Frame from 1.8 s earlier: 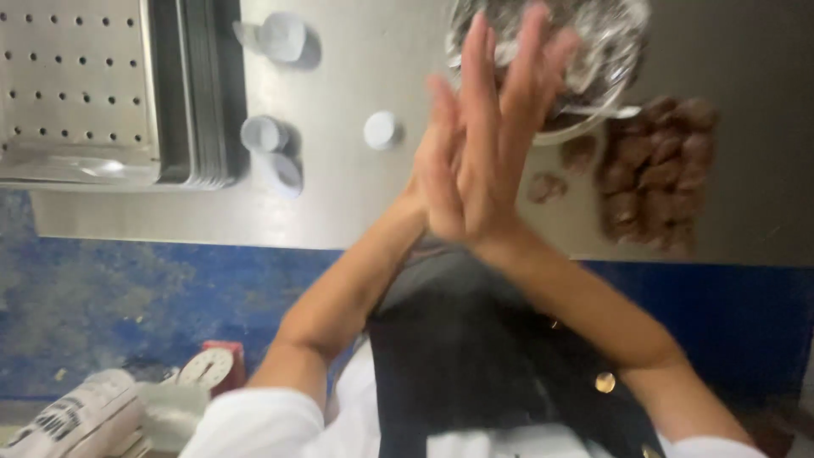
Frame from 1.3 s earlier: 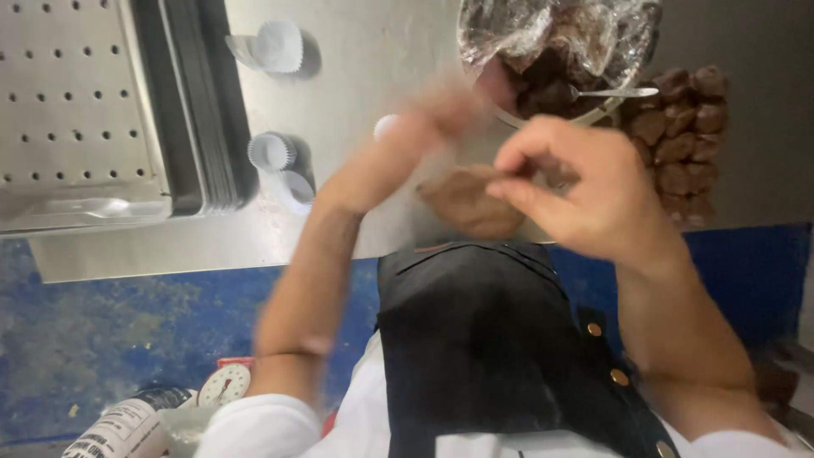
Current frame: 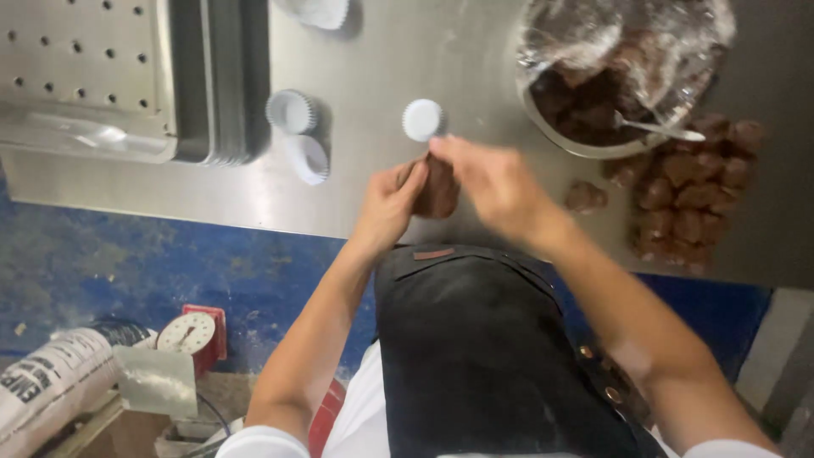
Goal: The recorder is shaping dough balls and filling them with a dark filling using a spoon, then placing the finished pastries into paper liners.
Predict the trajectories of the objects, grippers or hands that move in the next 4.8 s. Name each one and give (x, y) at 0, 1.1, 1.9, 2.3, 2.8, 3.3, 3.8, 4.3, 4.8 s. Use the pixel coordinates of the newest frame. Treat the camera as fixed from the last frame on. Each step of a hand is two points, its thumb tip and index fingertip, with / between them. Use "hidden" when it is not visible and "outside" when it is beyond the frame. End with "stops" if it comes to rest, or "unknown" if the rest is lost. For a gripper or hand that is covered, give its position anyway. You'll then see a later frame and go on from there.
brown dough piece: (436, 188) (335, 195) (393, 163) (436, 178) (522, 199) (539, 191) (535, 164) (538, 153) (539, 155)
metal spoon: (655, 129) (655, 129) (655, 129) (655, 129) (655, 129) (655, 129) (645, 131) (623, 133) (627, 137)
nested white paper liners: (320, 10) (295, 19) (446, 174) (424, 162) stops
left hand: (422, 166)/(440, 160) (318, 187)/(337, 186) (374, 152)/(387, 145) (417, 171)/(433, 154) (499, 191)/(522, 170) (532, 174)/(545, 165) (535, 151)/(536, 143) (534, 140)/(543, 135) (535, 142)/(545, 136)
right hand: (457, 164)/(438, 143) (313, 63)/(297, 31) (465, 175)/(458, 177) (480, 188)/(501, 140) (576, 252)/(550, 166) (625, 169)/(614, 132) (644, 147)/(655, 139) (624, 159)/(622, 140) (640, 150)/(630, 139)

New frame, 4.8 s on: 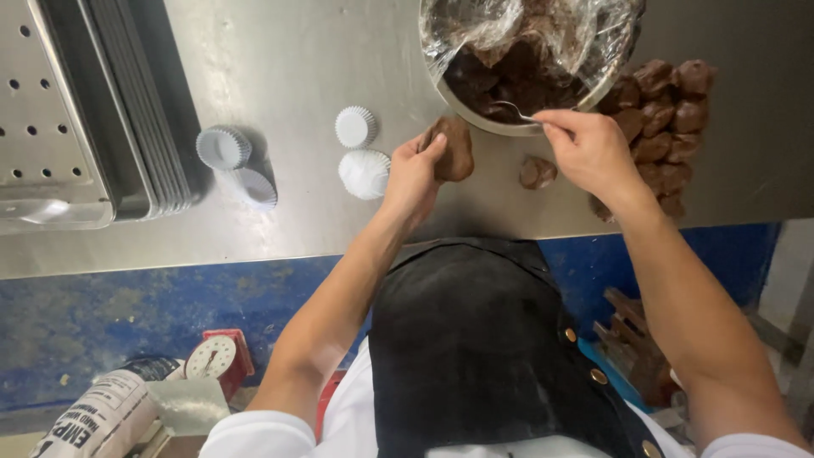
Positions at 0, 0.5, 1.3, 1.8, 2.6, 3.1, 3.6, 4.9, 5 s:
brown dough piece: (452, 149) (468, 143) (423, 128) (466, 132) (449, 114) (440, 139) (444, 99) (504, 149) (504, 149)
metal spoon: (524, 117) (530, 126) (528, 108) (520, 119) (559, 118) (519, 121) (538, 124) (559, 117) (559, 117)
left hand: (442, 137)/(455, 128) (442, 120)/(469, 118) (396, 105)/(417, 99) (436, 109)/(464, 105) (415, 95)/(441, 84) (414, 119)/(433, 114) (399, 82)/(442, 73) (510, 167)/(508, 116) (509, 166)/(511, 119)
right hand: (546, 126)/(537, 115) (551, 148)/(533, 139) (549, 123)/(541, 106) (546, 139)/(535, 123) (577, 132)/(572, 116) (542, 129)/(534, 121) (554, 169)/(551, 151) (528, 163)/(556, 110) (525, 169)/(539, 122)

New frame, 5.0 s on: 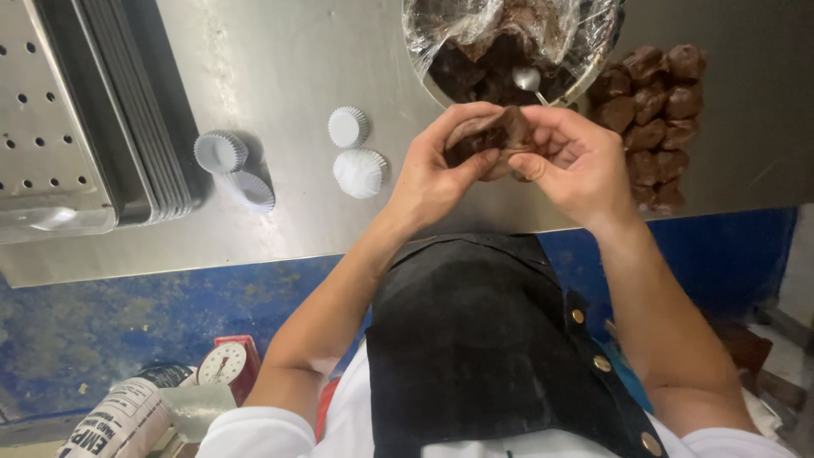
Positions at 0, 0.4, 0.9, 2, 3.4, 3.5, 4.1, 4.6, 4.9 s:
brown dough piece: (491, 140) (489, 149) (485, 166) (482, 158) (474, 153) (472, 153) (468, 149) (472, 155) (471, 160)
left hand: (496, 157)/(496, 110) (494, 152)/(500, 118) (484, 154)/(502, 132) (474, 151)/(492, 121) (446, 122)/(488, 133) (444, 121)/(487, 133) (419, 108)/(483, 128) (442, 114)/(492, 132) (445, 122)/(493, 144)
right hand: (511, 159)/(524, 111) (510, 158)/(519, 141) (501, 169)/(499, 152) (496, 170)/(498, 150) (490, 165)/(491, 149) (489, 166)/(491, 149) (490, 159)/(496, 143) (482, 169)/(490, 135) (487, 168)/(484, 153)

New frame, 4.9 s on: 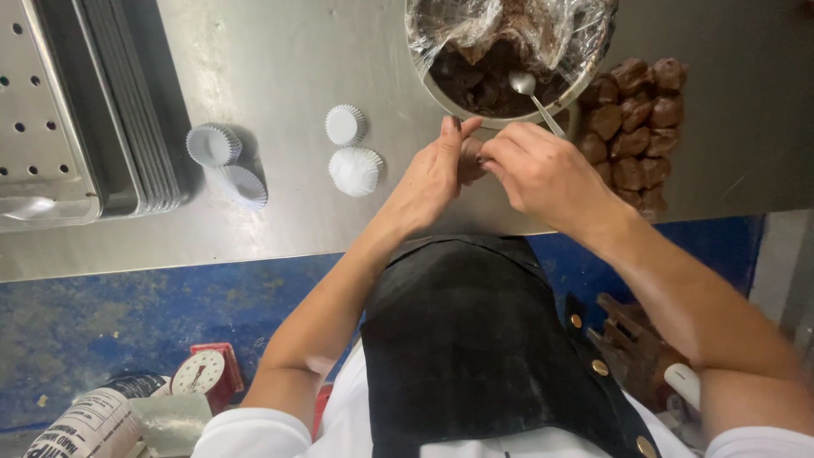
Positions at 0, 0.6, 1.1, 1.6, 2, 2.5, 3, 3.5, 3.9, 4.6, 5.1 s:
brown dough piece: (472, 158) (467, 165) (446, 190) (351, 174) (276, 77) (302, 95) (298, 92) (288, 95) stops
brown dough piece: hidden hidden (525, 170) (525, 170) (525, 170) (525, 170) (525, 170) (423, 210) (411, 186) (416, 187) (372, 188)
single white paper liner: hidden hidden hidden (349, 170) (273, 76) (305, 92) (300, 86) (291, 91) stops
left hand: (449, 119)/(491, 145) (427, 111)/(486, 142) (411, 145)/(465, 161) (305, 209)/(329, 199) (277, 214)/(307, 199) (299, 150)/(322, 144) (307, 110)/(288, 79) (367, 132)/(435, 104) (337, 138)/(404, 49) (338, 111)/(383, 64) (359, 184)/(373, 180)
right hand: (487, 165)/(485, 150) (489, 187)/(481, 128) (437, 225)/(428, 156) (350, 190)/(337, 178) (280, 93)/(263, 52) (430, 188)/(429, 146) (550, 180)/(570, 166) (435, 208)/(427, 175) (426, 139)/(479, 52) (420, 200)/(436, 186) (393, 153)/(381, 122)

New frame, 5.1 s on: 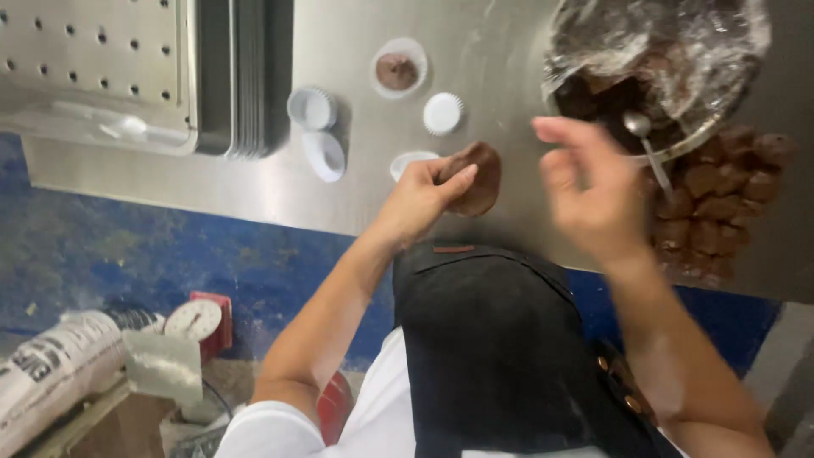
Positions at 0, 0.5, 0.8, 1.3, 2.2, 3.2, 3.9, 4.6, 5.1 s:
brown dough piece: (472, 179) (416, 182) (396, 177) (396, 169) (390, 140) (526, 183) (543, 142) (582, 121) (550, 94)
metal spoon: (651, 155) (651, 155) (651, 155) (651, 155) (651, 155) (673, 148) (620, 126) (660, 130) (697, 135)
left hand: (473, 173)/(479, 172) (400, 178)/(415, 169) (382, 169)/(396, 158) (378, 159)/(394, 157) (361, 132)/(385, 125) (530, 179)/(529, 160) (544, 134)/(547, 122) (549, 99)/(588, 98) (525, 75)/(551, 65)
right hand: (547, 152)/(544, 119) (416, 81)/(413, 65) (420, 89)/(413, 65) (418, 84)/(413, 66) (407, 75)/(400, 42) (666, 159)/(672, 147) (619, 139)/(609, 128) (623, 159)/(629, 128) (659, 176)/(664, 150)

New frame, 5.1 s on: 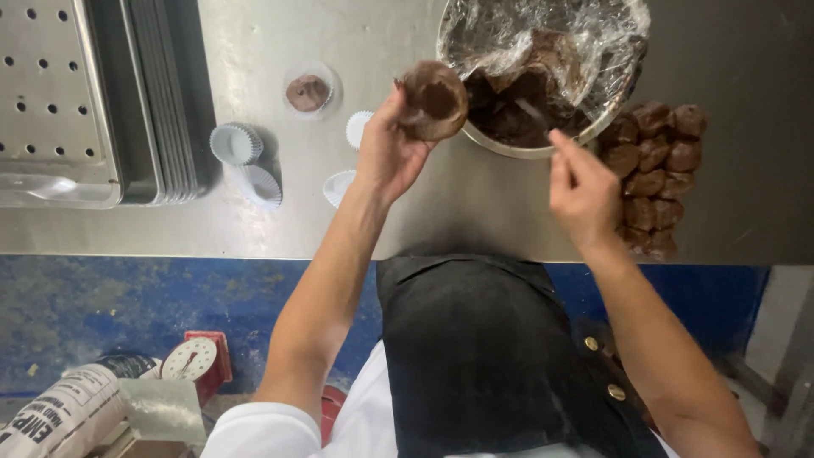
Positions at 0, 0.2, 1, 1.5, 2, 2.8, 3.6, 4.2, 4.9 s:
brown dough piece: (431, 100) (419, 126) (451, 141) (430, 106) (473, 139) (489, 171) (481, 190) (478, 180) (485, 177)
metal spoon: (547, 126) (527, 122) (487, 138) (543, 144) (570, 175) stops
left hand: (398, 88)/(426, 72) (395, 110)/(413, 93) (423, 124)/(448, 115) (390, 89)/(427, 81) (453, 135)/(461, 108) (489, 173)/(500, 145) (465, 162)/(486, 142) (447, 136)/(489, 133) (438, 159)/(490, 140)
right hand: (556, 162)/(552, 136) (543, 136)/(538, 119) (508, 156)/(500, 137) (555, 173)/(551, 152) (491, 168)/(495, 152) (516, 183)/(526, 157) (503, 195)/(504, 178) (491, 190)/(497, 171) (501, 182)/(505, 167)

